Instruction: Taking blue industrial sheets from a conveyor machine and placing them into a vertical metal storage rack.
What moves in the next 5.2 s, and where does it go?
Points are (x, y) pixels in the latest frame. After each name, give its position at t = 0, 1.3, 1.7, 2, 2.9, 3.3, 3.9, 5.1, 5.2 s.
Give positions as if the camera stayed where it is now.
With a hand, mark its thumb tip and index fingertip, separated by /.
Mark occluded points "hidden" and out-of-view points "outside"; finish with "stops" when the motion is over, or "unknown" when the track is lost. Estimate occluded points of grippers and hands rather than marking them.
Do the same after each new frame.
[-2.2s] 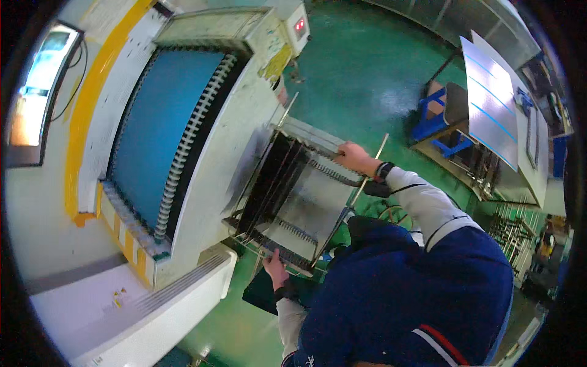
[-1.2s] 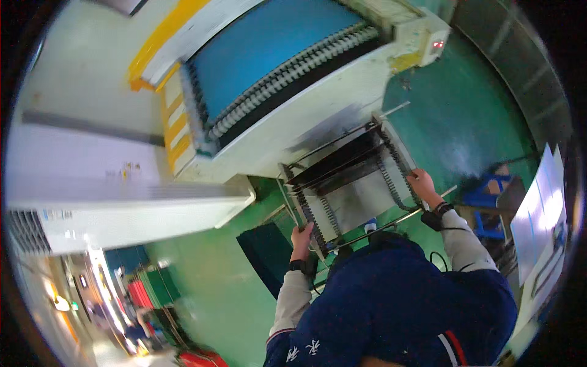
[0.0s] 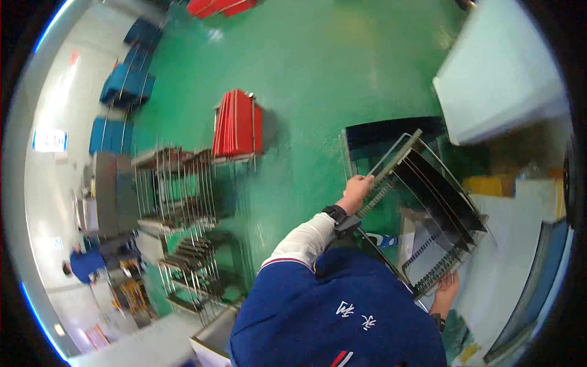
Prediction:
metal slotted rack with dark sheets: (424, 220) (279, 222) (275, 222) (275, 222) (275, 222) (275, 222) (275, 222) hidden hidden
blue sheet: hidden hidden hidden hidden hidden hidden (432, 127) (482, 200) (492, 219)
left hand: (373, 178)/(370, 183) (270, 262)/(273, 262) (284, 257)/(284, 257) (306, 234)/(306, 233) (353, 221)/(354, 221) (353, 219)/(353, 221) (352, 191)/(352, 195) (439, 156)/(442, 165) (458, 167)/(459, 176)
right hand: (456, 275)/(452, 272) (293, 186)/(298, 184) (307, 205)/(310, 206) (348, 205)/(350, 206) (394, 149)/(394, 145) (399, 152)/(398, 153) (407, 137)/(408, 136) (502, 248)/(493, 251) (503, 268)/(493, 272)

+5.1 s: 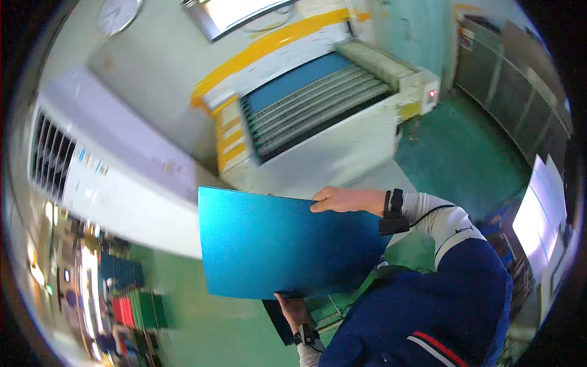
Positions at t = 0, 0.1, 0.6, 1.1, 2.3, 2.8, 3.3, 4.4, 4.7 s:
blue sheet: (289, 246) (300, 223) (331, 182) (352, 184) (352, 173) (356, 131) (341, 107) (317, 92) (317, 92)
left hand: (275, 295)/(284, 281) (276, 274)/(286, 262) (288, 229)/(294, 232) (304, 217)/(305, 219) (282, 209)/(285, 204) (287, 221)/(296, 224) (289, 219)/(298, 223) (289, 210)/(297, 214) (289, 208)/(296, 213)
right hand: (313, 209)/(323, 213) (330, 189)/(342, 194) (385, 179)/(387, 177) (396, 187)/(397, 185) (398, 164)/(394, 166) (418, 115)/(408, 116) (399, 107)/(394, 109) (363, 100)/(360, 106) (360, 100)/(358, 106)

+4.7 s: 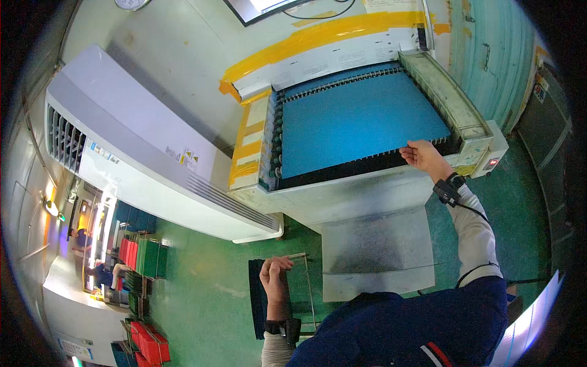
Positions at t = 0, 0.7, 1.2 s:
left hand: (277, 263)/(283, 268) (278, 257)/(286, 261) (278, 243)/(286, 247)
right hand: (410, 141)/(405, 147) (431, 167)/(425, 172) (438, 251)/(433, 239)

